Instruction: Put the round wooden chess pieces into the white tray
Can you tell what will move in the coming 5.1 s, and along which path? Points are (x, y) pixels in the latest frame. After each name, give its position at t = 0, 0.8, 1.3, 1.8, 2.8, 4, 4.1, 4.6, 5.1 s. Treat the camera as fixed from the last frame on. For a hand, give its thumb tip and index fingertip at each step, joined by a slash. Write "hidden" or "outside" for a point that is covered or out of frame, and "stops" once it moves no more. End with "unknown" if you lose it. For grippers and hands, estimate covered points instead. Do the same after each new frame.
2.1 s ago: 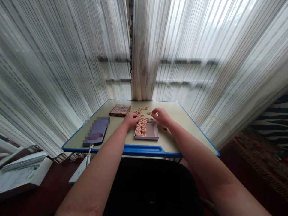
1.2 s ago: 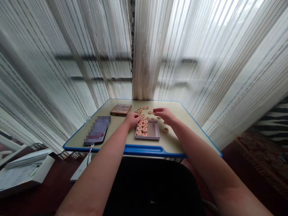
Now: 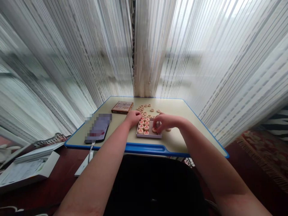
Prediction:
round wooden chess piece with red character: (154, 130) (146, 131) (146, 131) (146, 131) (147, 132) (147, 132) (147, 132) (144, 133) (143, 133)
right hand: (158, 132)/(154, 128) (149, 133)/(147, 132) (149, 131)/(145, 130) (148, 132)/(145, 130) (152, 111)/(151, 113) (157, 112)/(157, 112) (157, 114)/(158, 114) (153, 118)/(154, 114) (156, 111)/(157, 109)

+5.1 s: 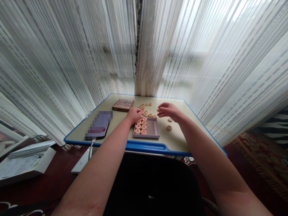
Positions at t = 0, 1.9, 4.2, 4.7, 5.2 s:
left hand: (142, 113)/(143, 115) (142, 105)/(143, 111) (142, 106)/(139, 109) (142, 107)/(141, 109) (143, 110)/(142, 110)
right hand: (157, 110)/(159, 108) (160, 111)/(157, 111) (157, 113)/(155, 113) stops

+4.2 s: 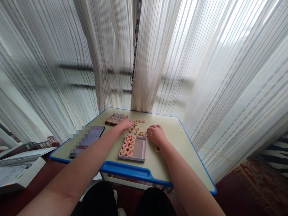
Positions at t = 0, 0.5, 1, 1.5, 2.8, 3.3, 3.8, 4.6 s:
round wooden chess piece with dark character: hidden hidden (134, 127) (134, 128) (144, 127) (143, 131) (142, 142) (141, 142)
left hand: (134, 123)/(131, 125) (134, 124)/(133, 125) (135, 127)/(134, 126) (135, 127)/(134, 127) (144, 129)/(144, 126) (143, 133)/(143, 131) (138, 129)/(141, 130) (138, 130)/(140, 131)
right hand: (148, 132)/(147, 131) (148, 132)/(146, 131) (147, 132)/(146, 132) (148, 133)/(145, 132) (145, 127)/(144, 126) (145, 132)/(145, 130) (144, 143)/(142, 140) (142, 144)/(139, 141)

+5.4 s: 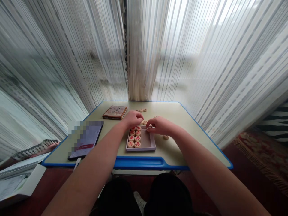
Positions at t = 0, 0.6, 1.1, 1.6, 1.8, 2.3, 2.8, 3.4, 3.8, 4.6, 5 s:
round wooden chess piece with dark character: hidden (154, 120) (150, 125) stops
left hand: (141, 119)/(143, 120) (143, 122)/(145, 124) (143, 120)/(145, 122) (143, 120)/(145, 122) (142, 119)/(144, 122) (141, 118)/(143, 122) (134, 116)/(138, 117) (132, 118)/(137, 113) (132, 117)/(137, 112) (139, 112)/(140, 111) (134, 115)/(137, 116)
right hand: (150, 129)/(147, 129) (153, 122)/(151, 120) (149, 129)/(148, 126) (149, 130)/(148, 128) (149, 130)/(148, 127) (149, 130)/(148, 128) (149, 121)/(149, 121) (157, 118)/(151, 117) (156, 118)/(155, 116) (154, 119)/(151, 115) (153, 120)/(149, 120)

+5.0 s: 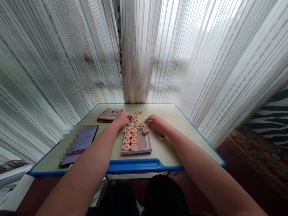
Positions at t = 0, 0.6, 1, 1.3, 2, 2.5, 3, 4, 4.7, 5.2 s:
round wooden chess piece with dark character: (132, 118) (131, 116) (140, 114) (144, 116) (145, 130) (144, 138) (145, 137) stops
left hand: (129, 118)/(133, 118) (132, 116)/(132, 115) (141, 114)/(138, 113) (143, 117)/(141, 116) (141, 113)/(138, 114) (142, 121)/(140, 123) (136, 117)/(133, 120) (138, 118)/(135, 121) stops
right hand: (149, 122)/(145, 122) (149, 123)/(145, 123) (145, 119)/(143, 112) (143, 120)/(143, 117) (145, 136)/(145, 132) (146, 142)/(144, 137) (147, 141)/(144, 138) (146, 141)/(142, 138) (146, 139)/(143, 137) (146, 138)/(143, 136)

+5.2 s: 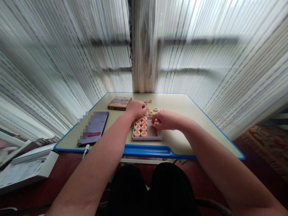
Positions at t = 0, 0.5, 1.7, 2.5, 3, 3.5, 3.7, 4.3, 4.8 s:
round wooden chess piece with dark character: hidden hidden hidden (160, 112) (161, 110) (161, 110) (156, 117) (155, 123) (156, 122)
right hand: (157, 127)/(153, 125) (157, 126)/(153, 125) (162, 110)/(159, 110) (159, 111)/(156, 112) (162, 110)/(158, 110) (161, 112)/(160, 109) (157, 119)/(153, 113) (157, 127)/(153, 125) (157, 127)/(152, 124)

